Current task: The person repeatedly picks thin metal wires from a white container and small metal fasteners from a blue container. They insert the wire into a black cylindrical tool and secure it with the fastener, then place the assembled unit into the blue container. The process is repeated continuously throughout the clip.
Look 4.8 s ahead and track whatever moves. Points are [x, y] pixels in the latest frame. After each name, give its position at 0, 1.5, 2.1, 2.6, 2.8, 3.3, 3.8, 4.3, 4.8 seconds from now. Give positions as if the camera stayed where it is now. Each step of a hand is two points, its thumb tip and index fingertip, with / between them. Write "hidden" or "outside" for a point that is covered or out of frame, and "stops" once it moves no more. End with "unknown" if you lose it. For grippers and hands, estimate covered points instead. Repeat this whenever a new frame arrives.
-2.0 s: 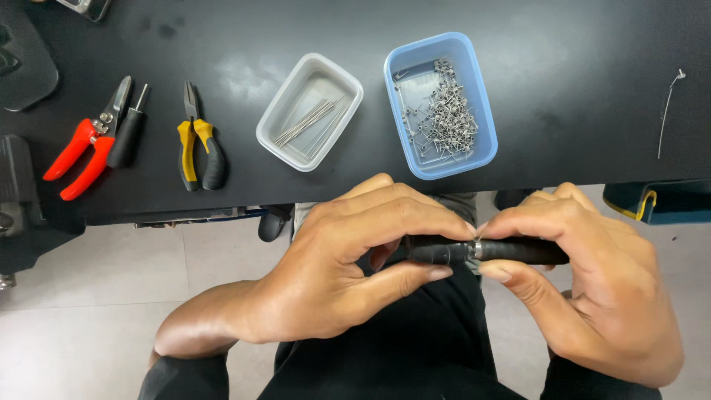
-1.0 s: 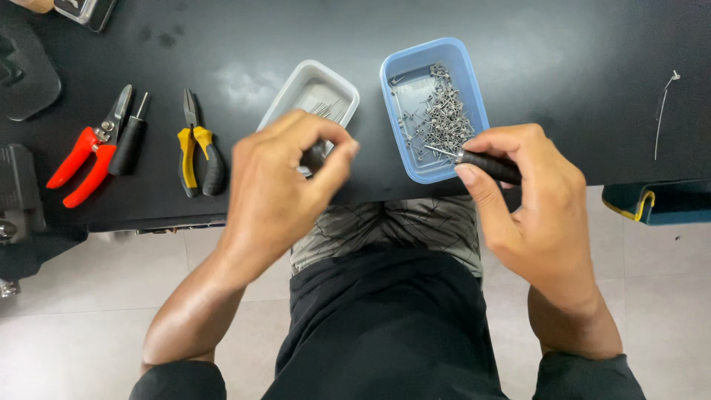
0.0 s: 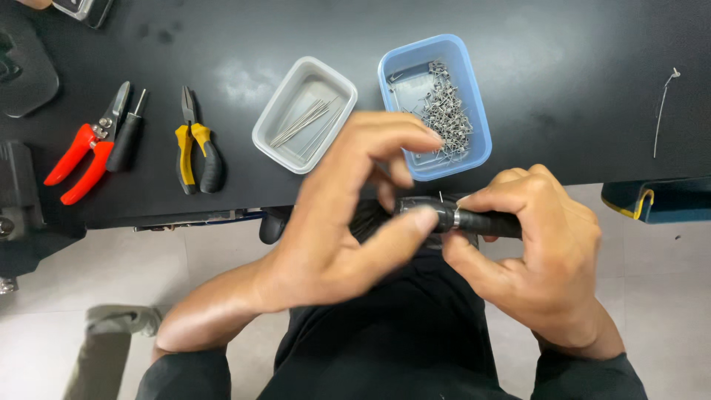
black handle tool with metal pin: [489, 223] [497, 231] [493, 247] [520, 249] [515, 249] [541, 170] [477, 165] [467, 213] [492, 223]
black cylindrical sleeve tool: [427, 212] [428, 232] [436, 252] [437, 248] [431, 250] [310, 125] [328, 171] [372, 219] [434, 216]
thin metal wire: [441, 199] [464, 260] [455, 263] hidden hidden hidden hidden hidden hidden
left hand: [428, 212]/[433, 144] [437, 263]/[437, 217] [437, 253]/[456, 235] [445, 267]/[469, 232] [441, 259]/[466, 237] [321, 137]/[331, 97] [381, 163]/[372, 173] [422, 224]/[415, 220] [418, 194]/[410, 247]
right hand: [456, 220]/[479, 203] [472, 245]/[464, 207] [479, 252]/[449, 214] [483, 260]/[502, 230] [491, 256]/[488, 227] [512, 165]/[527, 152] [451, 169]/[468, 145] [445, 224]/[447, 200] [462, 211]/[481, 203]

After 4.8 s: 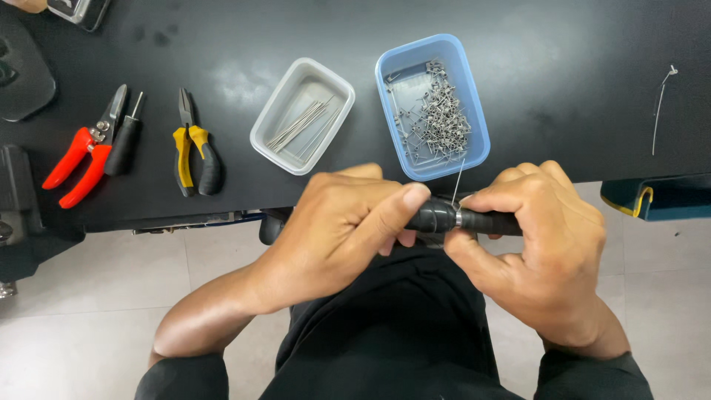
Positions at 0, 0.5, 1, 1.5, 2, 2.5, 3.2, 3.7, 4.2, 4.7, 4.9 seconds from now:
black handle tool with metal pin: [490, 222] [491, 222] [493, 222] [506, 235] [507, 238] [500, 242] [512, 162] [460, 196] [479, 227] [487, 250] [485, 237]
black cylindrical sleeve tool: [431, 217] [413, 234] [413, 229] [416, 234] [418, 239] [420, 244] [382, 218] [359, 203] [385, 235] [390, 246] [399, 231]
thin metal wire: [459, 181] [436, 192] [442, 197] [452, 212] [455, 223] hidden hidden hidden hidden hidden hidden
left hand: [415, 195]/[408, 247] [434, 270]/[431, 198] [432, 259]/[431, 210] [426, 233]/[429, 250] [432, 237]/[414, 285] [431, 267]/[451, 229] [293, 113]/[282, 127] [411, 205]/[404, 208] [422, 241]/[418, 231] [437, 258]/[426, 256] [415, 250]/[433, 193]
right hand: [460, 211]/[479, 203] [462, 234]/[434, 226] [466, 239]/[434, 226] [479, 244]/[450, 239] [481, 246]/[453, 242] [479, 254]/[473, 226] [485, 158]/[493, 150] [434, 202]/[445, 180] [432, 234]/[462, 211] [446, 253]/[469, 225] [435, 238]/[460, 213]

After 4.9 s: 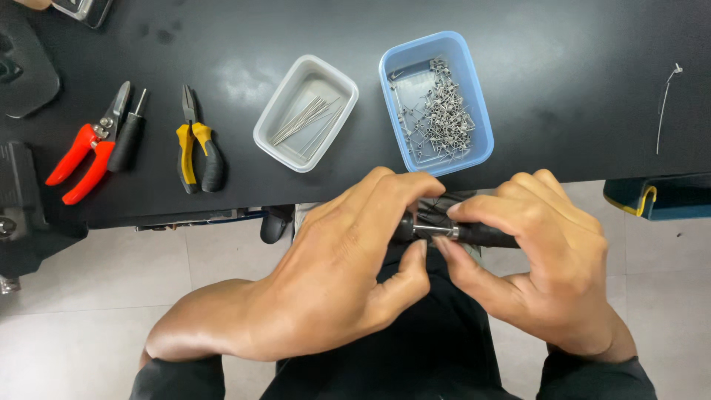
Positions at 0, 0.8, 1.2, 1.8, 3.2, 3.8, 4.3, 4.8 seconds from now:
black handle tool with metal pin: [489, 236] [487, 233] [495, 229] hidden [542, 169] [486, 156] [489, 211] [484, 223]
black cylindrical sleeve tool: [403, 229] [433, 230] [429, 235] [427, 222] [349, 163] [313, 166] [377, 224] [432, 227]
thin metal wire: hidden hidden hidden hidden hidden hidden [440, 221] [459, 249]
left hand: [418, 248]/[437, 191] [416, 236]/[456, 245] [432, 256]/[439, 218] [438, 259]/[443, 181] [364, 179]/[366, 145] [352, 152]/[350, 155] [433, 227]/[427, 226] [428, 264]/[476, 184]
right hand: [438, 236]/[464, 211] [468, 240]/[432, 203] [469, 243]/[443, 183] [479, 224]/[447, 201] [513, 165]/[523, 151] [464, 160]/[471, 140] [467, 221]/[466, 195] [453, 232]/[469, 208]

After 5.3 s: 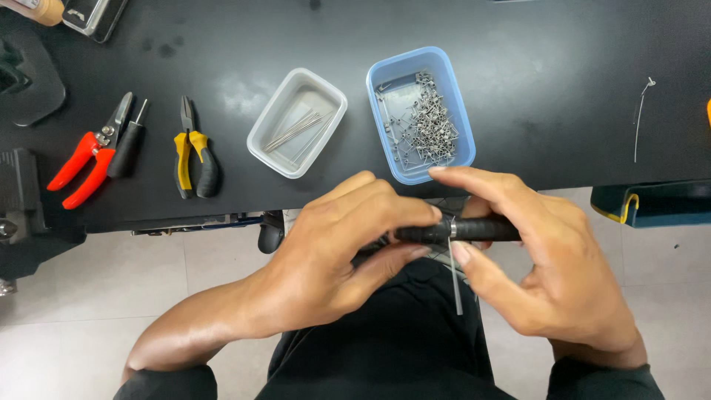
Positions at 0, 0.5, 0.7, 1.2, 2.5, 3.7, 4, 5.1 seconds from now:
black handle tool with metal pin: [487, 229] [484, 229] [485, 228] [487, 224] [515, 175] [450, 209] [459, 215] [479, 227]
black cylindrical sleeve tool: [422, 232] [418, 234] [411, 237] [406, 232] [354, 181] [358, 216] [386, 204] [411, 229]
thin metal wire: [454, 278] [455, 272] [430, 205] [436, 208] hidden hidden hidden hidden
left hand: [422, 249]/[429, 218] [429, 262]/[422, 219] [430, 277]/[424, 196] [425, 255]/[424, 218] [365, 197]/[366, 168] [390, 224]/[388, 219] [400, 214]/[408, 165] [418, 259]/[416, 215]
right hand: [458, 249]/[439, 175] [459, 242]/[439, 192] [460, 238]/[424, 226] [463, 241]/[430, 232] [490, 172]/[498, 158] [407, 216]/[432, 196] [418, 218]/[446, 190] [454, 239]/[442, 195]

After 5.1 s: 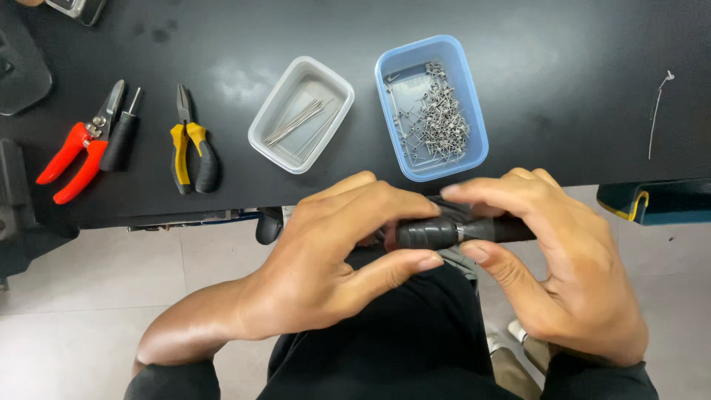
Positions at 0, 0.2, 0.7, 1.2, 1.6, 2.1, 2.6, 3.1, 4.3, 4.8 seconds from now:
black handle tool with metal pin: [497, 230] [477, 240] [497, 232] [501, 240] [512, 249] [537, 168] [486, 165] [461, 201] hidden [479, 252]
black cylindrical sleeve tool: [427, 233] [428, 241] [425, 247] [422, 250] [429, 250] [347, 172] [292, 138] [361, 213] hidden [434, 253]
thin metal wire: hidden hidden hidden hidden hidden hidden hidden [420, 205] [433, 208] [441, 209]
left hand: [434, 265]/[432, 218] [436, 266]/[443, 211] [442, 293]/[441, 206] [444, 296]/[442, 220] [444, 267]/[461, 236] [365, 187]/[364, 155] [310, 117]/[303, 124] [413, 216]/[404, 218] [423, 236]/[384, 261] [418, 241]/[381, 264]
right hand: [471, 243]/[457, 195] [472, 246]/[443, 211] [479, 246]/[448, 237] [478, 257]/[448, 245] [484, 260]/[492, 231] [509, 163]/[521, 150] [461, 162]/[473, 149] [438, 211]/[442, 187] [462, 243]/[445, 237] [476, 248]/[456, 237]

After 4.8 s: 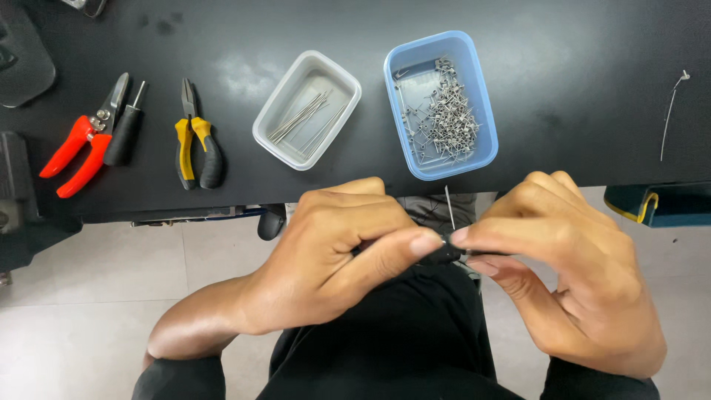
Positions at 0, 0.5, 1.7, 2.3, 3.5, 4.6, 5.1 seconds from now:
black handle tool with metal pin: [489, 252] [504, 257] [543, 164] [484, 163] [505, 230] [510, 234] [502, 242]
black cylindrical sleeve tool: [443, 252] [453, 252] [351, 159] [328, 168] [442, 220] [443, 239] [443, 250]
thin metal wire: [450, 208] [465, 222] hidden hidden hidden hidden hidden
thin metal wire: hidden hidden hidden [387, 148] hidden [472, 279] [460, 266]
left hand: [427, 240]/[388, 264] [440, 251]/[422, 261] [370, 174]/[369, 142] [373, 160]/[367, 170] [422, 197]/[417, 213] [443, 263]/[446, 221] [441, 254]/[459, 230]
right hand: [486, 248]/[465, 236] [485, 265]/[477, 243] [516, 158]/[527, 146] [461, 166]/[471, 142] [456, 224]/[491, 200] [487, 249]/[464, 190] [488, 253]/[451, 211]

